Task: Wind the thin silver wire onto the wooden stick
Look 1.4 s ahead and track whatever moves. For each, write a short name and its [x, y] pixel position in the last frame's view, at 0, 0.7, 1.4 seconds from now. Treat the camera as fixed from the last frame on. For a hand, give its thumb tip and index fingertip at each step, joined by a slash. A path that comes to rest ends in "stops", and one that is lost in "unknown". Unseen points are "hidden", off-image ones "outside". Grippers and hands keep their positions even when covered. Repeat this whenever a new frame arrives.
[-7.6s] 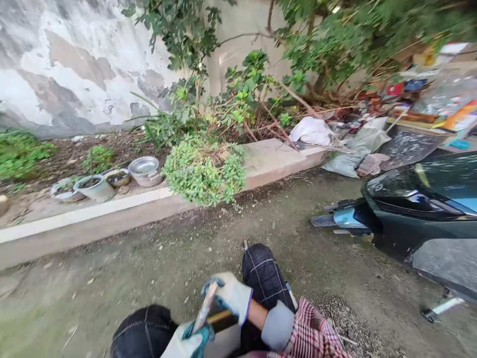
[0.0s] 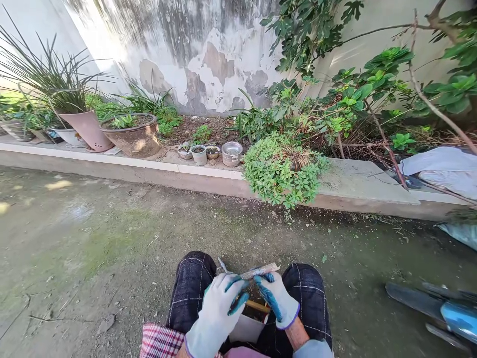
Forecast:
thick wooden stick wound with wire: [250, 275] [241, 305] [227, 271]
thin grey stick: [224, 267] [225, 277] [234, 283]
left hand: [237, 292]/[241, 282] [236, 298]/[246, 320] [218, 290]/[220, 278]
right hand: [251, 277]/[251, 279] [253, 287]/[249, 285] [253, 290]/[246, 292]

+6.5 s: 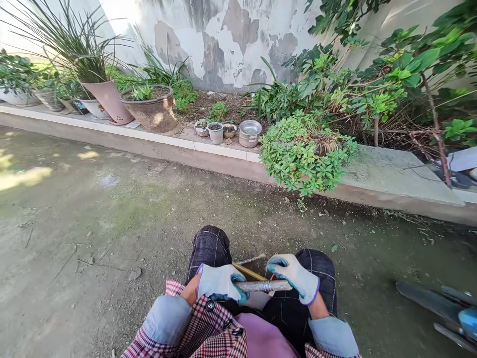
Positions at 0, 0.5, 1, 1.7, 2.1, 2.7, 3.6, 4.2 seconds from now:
thick wooden stick wound with wire: hidden [246, 248] [250, 261] [255, 264] [247, 245] [251, 261] [239, 234] [240, 234]
right hand: [270, 269]/[269, 272] [264, 271]/[261, 274] [267, 262]/[266, 266] [271, 245]/[270, 245] [262, 256]/[258, 257] [265, 257]/[265, 257] [265, 255]/[259, 245] [263, 254]/[262, 249]

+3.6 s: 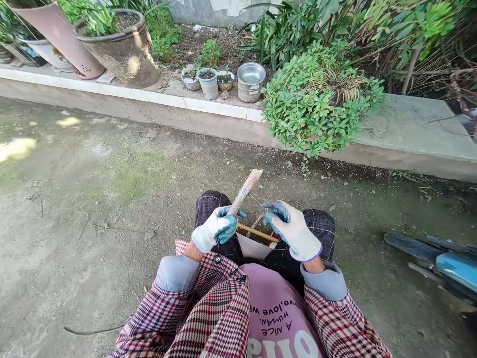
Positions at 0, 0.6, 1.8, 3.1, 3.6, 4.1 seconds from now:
thick wooden stick wound with wire: [241, 198] [242, 198] [243, 201] [238, 192] [246, 202] [254, 212]
right hand: [268, 217]/[262, 207] [266, 216]/[265, 212] [265, 212]/[260, 209] [263, 222]/[259, 220] [271, 218]/[269, 218] [264, 218]/[261, 218]

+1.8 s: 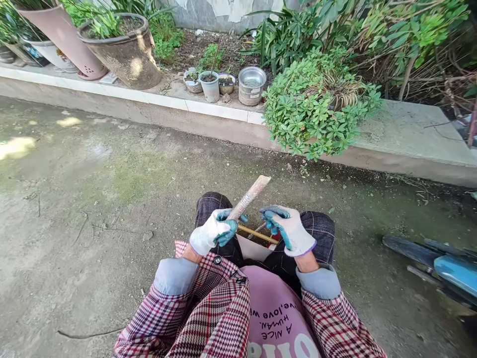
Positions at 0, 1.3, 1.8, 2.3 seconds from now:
thick wooden stick wound with wire: [244, 202] [240, 193] [247, 203] [255, 213]
left hand: [238, 226]/[245, 220] [237, 214]/[242, 211] unknown
right hand: [266, 213]/[261, 210] [263, 223]/[259, 221] [271, 219]/[269, 220] [265, 219]/[262, 220]

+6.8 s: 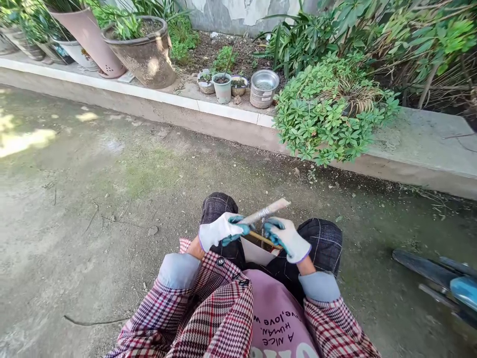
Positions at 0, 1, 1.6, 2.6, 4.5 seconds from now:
thick wooden stick wound with wire: hidden [237, 190] [247, 196] [244, 194] [244, 199]
thin silver wire: [262, 225] [256, 205] [266, 205] [264, 205] hidden
right hand: [266, 225]/[264, 227] [271, 222]/[268, 218] [280, 216]/[278, 217] [278, 219]/[276, 218] [270, 226]/[269, 228]

